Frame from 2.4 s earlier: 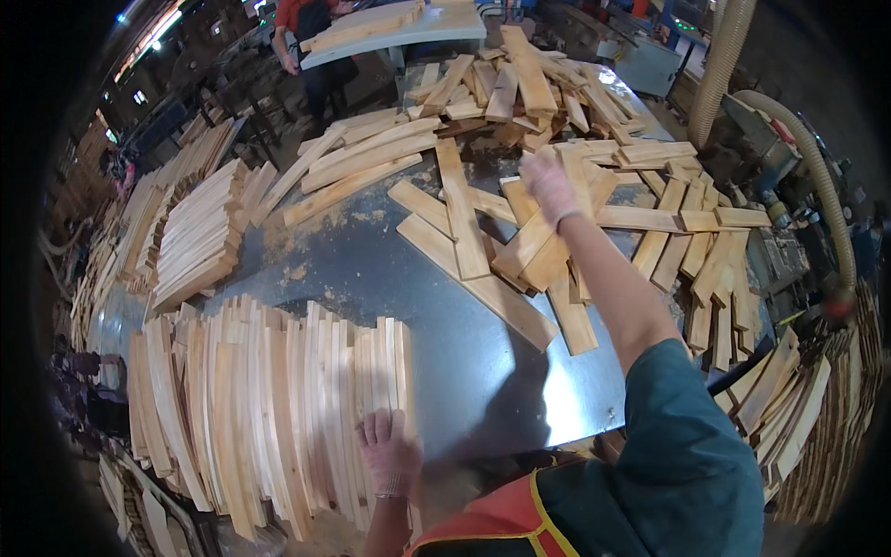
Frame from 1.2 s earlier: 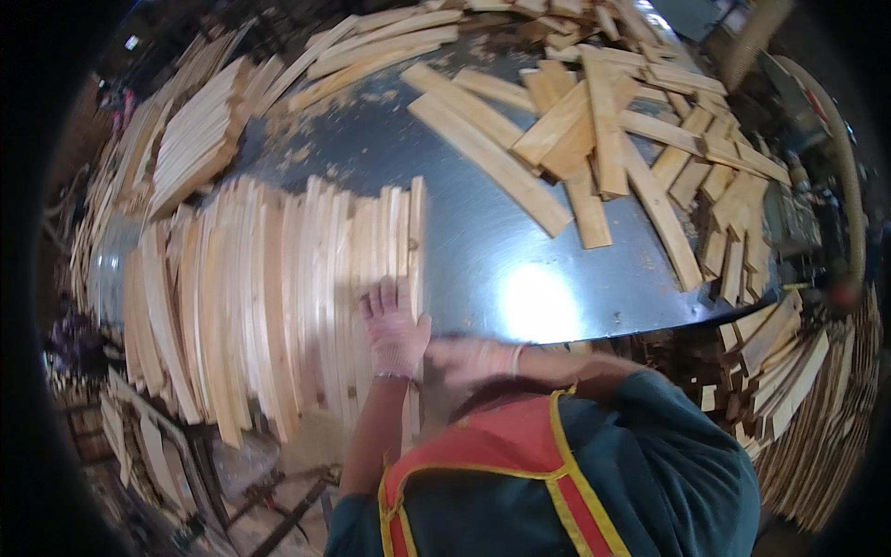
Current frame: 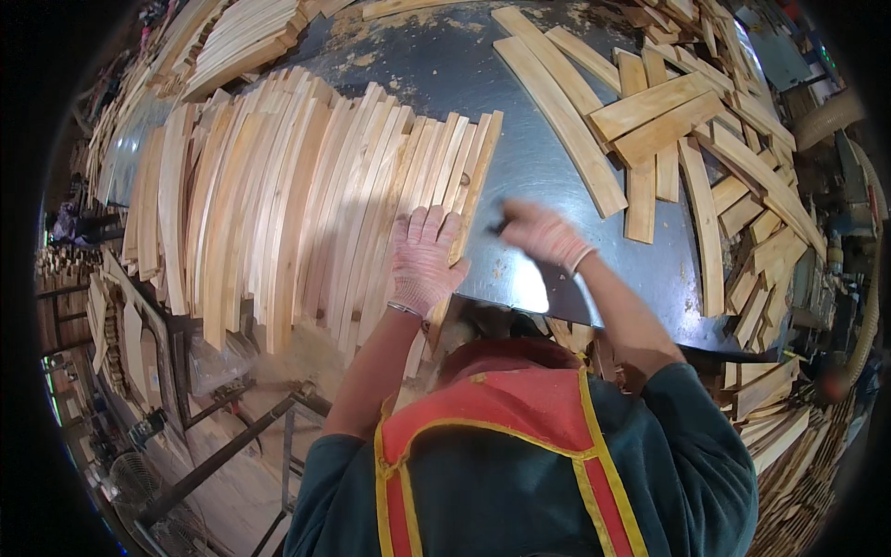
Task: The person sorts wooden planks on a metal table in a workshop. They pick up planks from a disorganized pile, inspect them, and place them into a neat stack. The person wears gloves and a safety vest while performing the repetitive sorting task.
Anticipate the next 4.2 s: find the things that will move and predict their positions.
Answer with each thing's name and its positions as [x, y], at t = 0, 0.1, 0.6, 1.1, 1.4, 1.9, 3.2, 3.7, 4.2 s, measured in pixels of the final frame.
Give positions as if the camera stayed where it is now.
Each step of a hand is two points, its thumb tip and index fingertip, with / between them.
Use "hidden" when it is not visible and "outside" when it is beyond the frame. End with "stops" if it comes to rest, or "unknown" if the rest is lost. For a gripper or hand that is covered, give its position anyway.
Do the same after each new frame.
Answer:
long pale wooden plank: [564, 123] [558, 110] [552, 229] [501, 251] [458, 243] [458, 243] hidden hidden hidden
wooden plank with a dark knot: [466, 212] [466, 212] [466, 212] [466, 199] [386, 199] [430, 196] [462, 269] [476, 244] [457, 252]
light wooden plank: [557, 70] [557, 70] [557, 70] [557, 70] [557, 70] [557, 70] [531, 74] [524, 215] [551, 147]
left hand: [471, 262]/[452, 215] [467, 262]/[450, 215] [456, 253]/[441, 216] [446, 285]/[454, 237] [408, 249]/[396, 205] [456, 246]/[419, 214] [315, 289]/[292, 249] [488, 322]/[473, 271] [438, 288]/[437, 253]
right hand: [502, 236]/[506, 220] [569, 187]/[588, 163] [554, 315]/[550, 278] [487, 339]/[496, 309] [464, 304]/[455, 295] [463, 299]/[453, 279] [577, 129]/[579, 132] [533, 312]/[532, 276] [627, 249]/[623, 204]

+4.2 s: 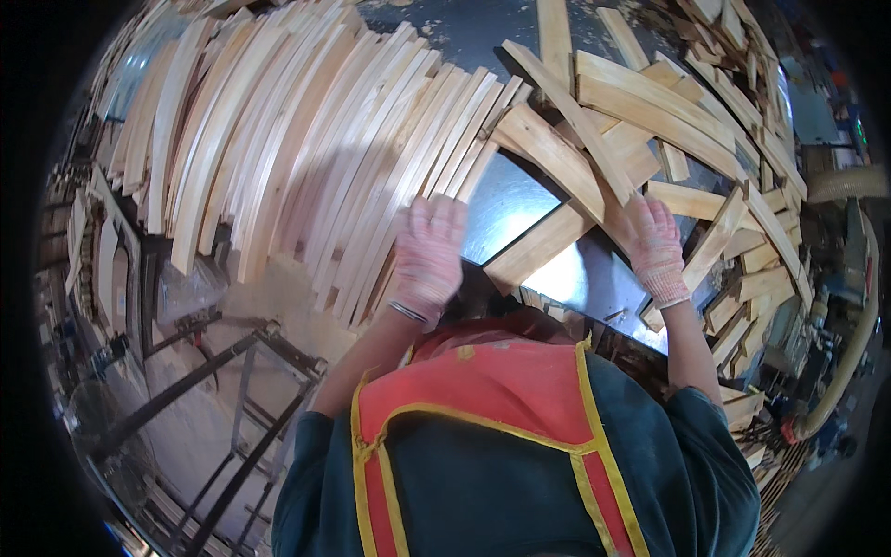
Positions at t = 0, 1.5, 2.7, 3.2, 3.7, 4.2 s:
slightly curved wooden plank: [564, 167] [473, 213] [484, 188] hidden hidden hidden
narrow pale wooden plank: hidden [556, 174] [575, 219] [493, 194] [494, 165] [494, 165]
narrow pale wooden plank: hidden [643, 153] [667, 156] [514, 190] [515, 168] [515, 168]
thick curved wooden plank: hidden hidden [734, 143] [734, 143] [623, 64] [602, 73]
left hand: [428, 241]/[434, 205] [410, 311]/[427, 313] [490, 327]/[514, 288] [485, 297]/[465, 241] [478, 264]/[486, 233] [476, 262]/[484, 235]
right hand: [625, 241]/[631, 196] [522, 269]/[535, 245] [650, 205]/[671, 180] [484, 240]/[505, 218] [646, 115]/[654, 75] [608, 137]/[597, 119]

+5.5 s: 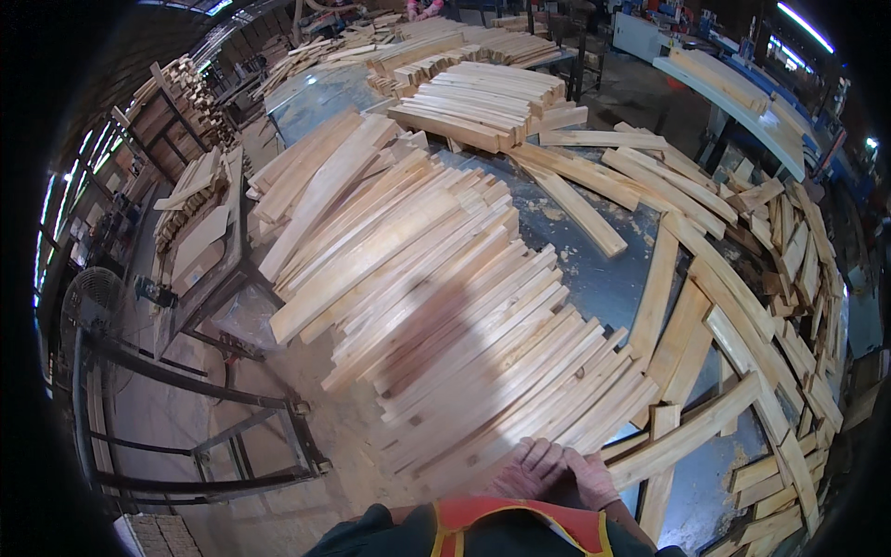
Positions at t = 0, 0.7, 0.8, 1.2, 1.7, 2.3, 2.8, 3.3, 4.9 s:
left hand: [542, 456]/[555, 448] [464, 382]/[488, 375] [457, 374]/[479, 370] [456, 397]/[475, 374] [467, 376]/[489, 350] [363, 380]/[360, 376] [334, 351]/[354, 351] [394, 357]/[407, 319] [460, 364]/[479, 342]
right hand: [569, 454]/[574, 444] [505, 396]/[517, 400] [496, 388]/[509, 390] [467, 366]/[491, 375] [601, 312]/[624, 291] [648, 388]/[657, 382] [484, 380]/[502, 371] [471, 380]/[475, 359] [798, 297]/[811, 302]

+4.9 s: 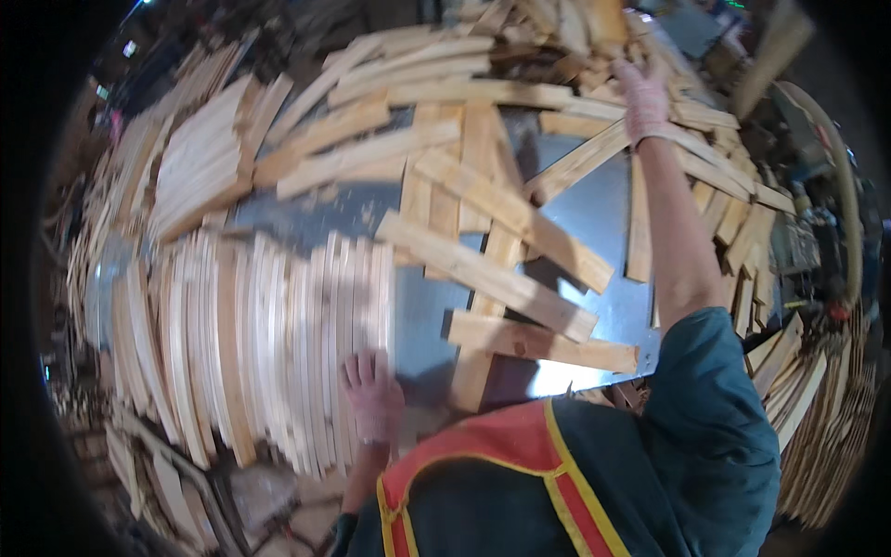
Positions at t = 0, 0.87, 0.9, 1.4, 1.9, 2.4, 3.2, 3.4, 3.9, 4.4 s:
tan wooden plank with a knot: [543, 343] [522, 331] [519, 325] [272, 336] hidden hidden hidden hidden hidden hidden
flat pale wooden plank: [487, 276] [487, 276] [487, 276] [459, 243] [430, 347] [442, 305] hidden hidden hidden hidden
bundle of wooden planks: [348, 334] [348, 334] [348, 334] [348, 334] [348, 334] [397, 341] [404, 312] [341, 201] [393, 320] [379, 331]
left hand: [388, 383]/[380, 357] [418, 377]/[396, 344] [431, 379]/[408, 342] [285, 372]/[280, 356] [289, 445]/[257, 450] [387, 453]/[388, 444] [369, 348]/[319, 331] [304, 350]/[218, 306] [322, 377]/[317, 350] [301, 422]/[287, 402]
right hand: [605, 68]/[623, 59] [515, 352]/[516, 301] [504, 343]/[508, 292] [498, 285]/[495, 237] [427, 349]/[432, 325] [429, 336]/[443, 306] [458, 305]/[459, 288] [447, 270]/[458, 224] [460, 351]/[450, 319] [422, 355]/[434, 328]

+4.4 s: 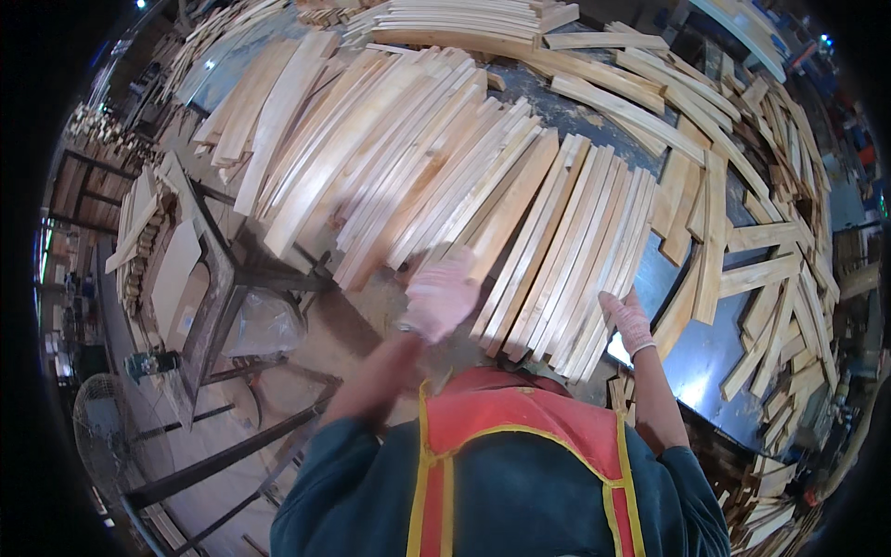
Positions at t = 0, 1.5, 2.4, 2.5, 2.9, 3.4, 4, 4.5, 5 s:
bundle of wooden planks: [571, 251] [571, 221] outside stops
left hand: [462, 278]/[457, 249] [521, 283]/[489, 236] [405, 0]/outside [406, 2]/outside [447, 19]/[446, 9] [450, 13]/[444, 8] [448, 17]/[448, 6] [465, 7]/[463, 6] [285, 2]/outside
right hand: [602, 292]/[611, 280] [622, 269]/[618, 268] [490, 15]/[503, 15] [528, 29]/[539, 28] [683, 213]/[698, 201] [682, 221]/[697, 218] [681, 219]/[698, 218] [681, 215]/[699, 215] [675, 205]/[693, 204]

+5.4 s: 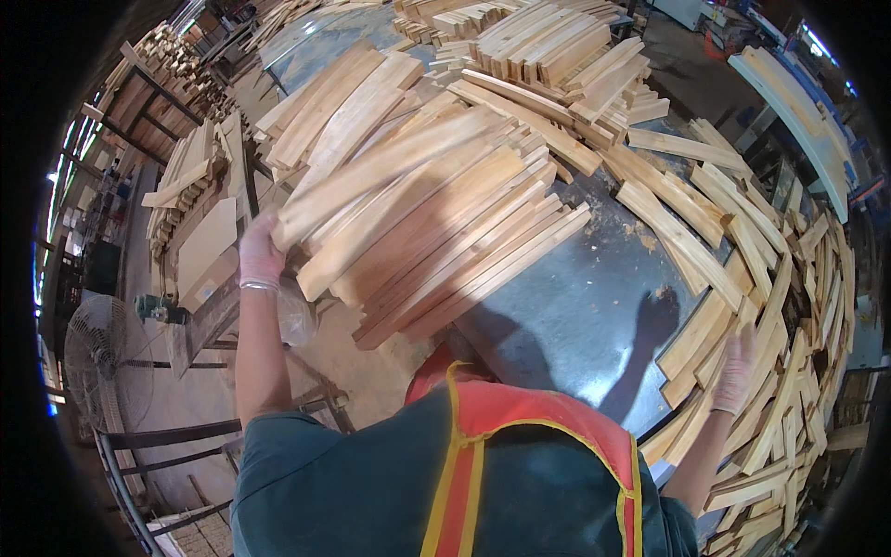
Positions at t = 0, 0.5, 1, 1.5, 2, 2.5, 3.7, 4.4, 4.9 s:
curved plank with dark streaks: [383, 167] [397, 170] [363, 150] [604, 275] [802, 363] hidden hidden hidden hidden
left hand: [277, 213]/[280, 204] [359, 210]/[352, 204] [347, 194]/[365, 188] [389, 238]/[375, 200] [395, 230]/[384, 184] [386, 224]/[381, 188] [461, 278]/[462, 238] [379, 216]/[383, 159] [610, 402]/[639, 375]
right hand: [733, 338]/[750, 325] [499, 291]/[513, 242] [415, 299]/[424, 269] [522, 348]/[525, 339] [738, 396]/[742, 394] [593, 321]/[600, 302] [453, 230]/[477, 269] unknown

